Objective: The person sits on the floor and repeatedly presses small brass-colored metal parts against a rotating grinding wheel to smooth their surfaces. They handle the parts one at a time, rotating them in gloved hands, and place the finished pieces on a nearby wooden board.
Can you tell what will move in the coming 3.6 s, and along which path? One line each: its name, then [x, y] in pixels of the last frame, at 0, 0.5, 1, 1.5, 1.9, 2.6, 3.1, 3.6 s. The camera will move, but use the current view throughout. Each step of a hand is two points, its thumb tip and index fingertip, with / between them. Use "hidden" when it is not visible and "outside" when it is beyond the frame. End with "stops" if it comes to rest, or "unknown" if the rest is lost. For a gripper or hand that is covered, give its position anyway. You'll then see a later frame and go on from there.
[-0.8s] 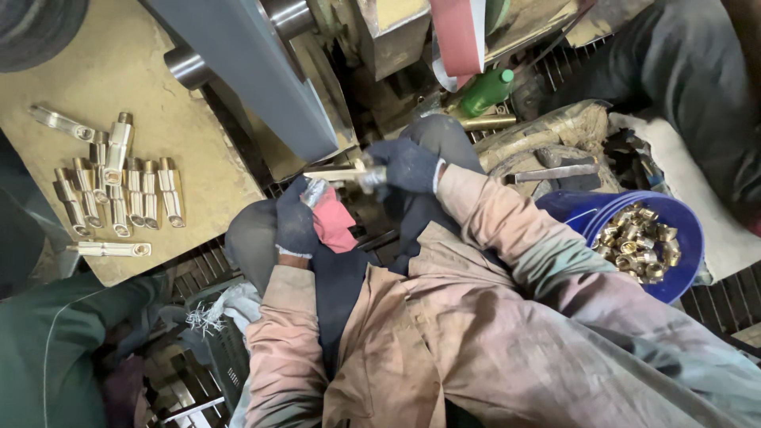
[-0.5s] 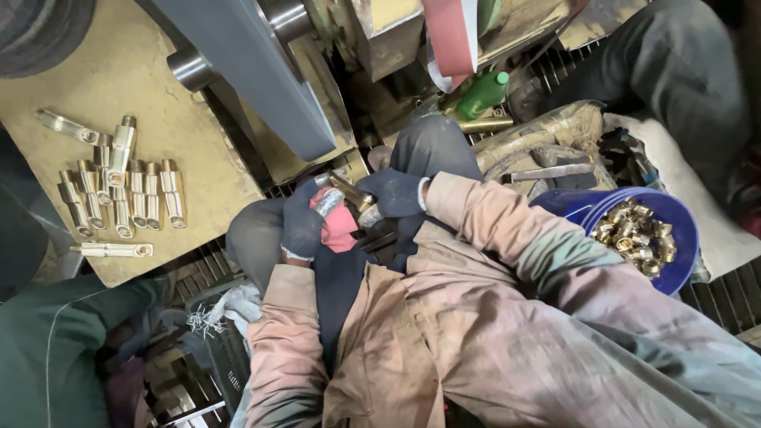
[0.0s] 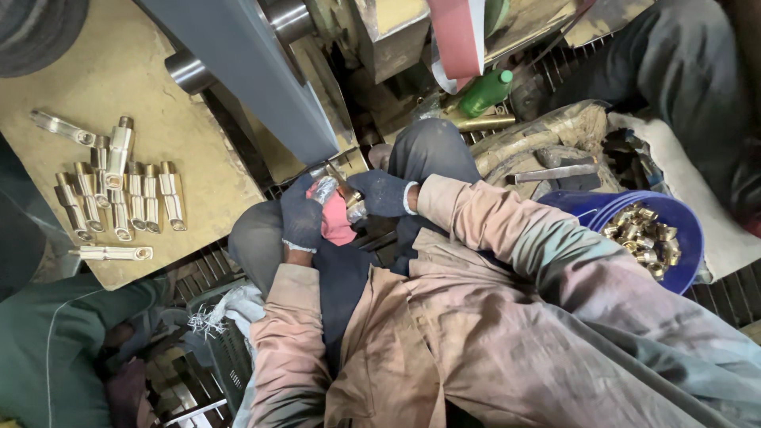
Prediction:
brass metal part: [342, 188] [343, 188] [360, 220] [350, 250] [225, 306] [304, 331] [302, 334] hidden
pink cloth pad: [334, 219] [336, 219] [340, 233] [332, 275] [253, 335] [346, 330] [337, 331] [279, 309]
left hand: [323, 188]/[325, 171] [326, 182]/[326, 174] [347, 229]/[343, 224] [353, 266]/[334, 262] [221, 323]/[215, 320] [351, 321]/[339, 328] [342, 320]/[334, 326] [262, 292]/[253, 286]
right hand: [348, 215]/[343, 195] [349, 207]/[344, 199] [368, 242]/[361, 222] [367, 257]/[350, 239] [379, 218]/[363, 197] [386, 214]/[375, 202] [382, 213]/[371, 200] [376, 214]/[369, 199]

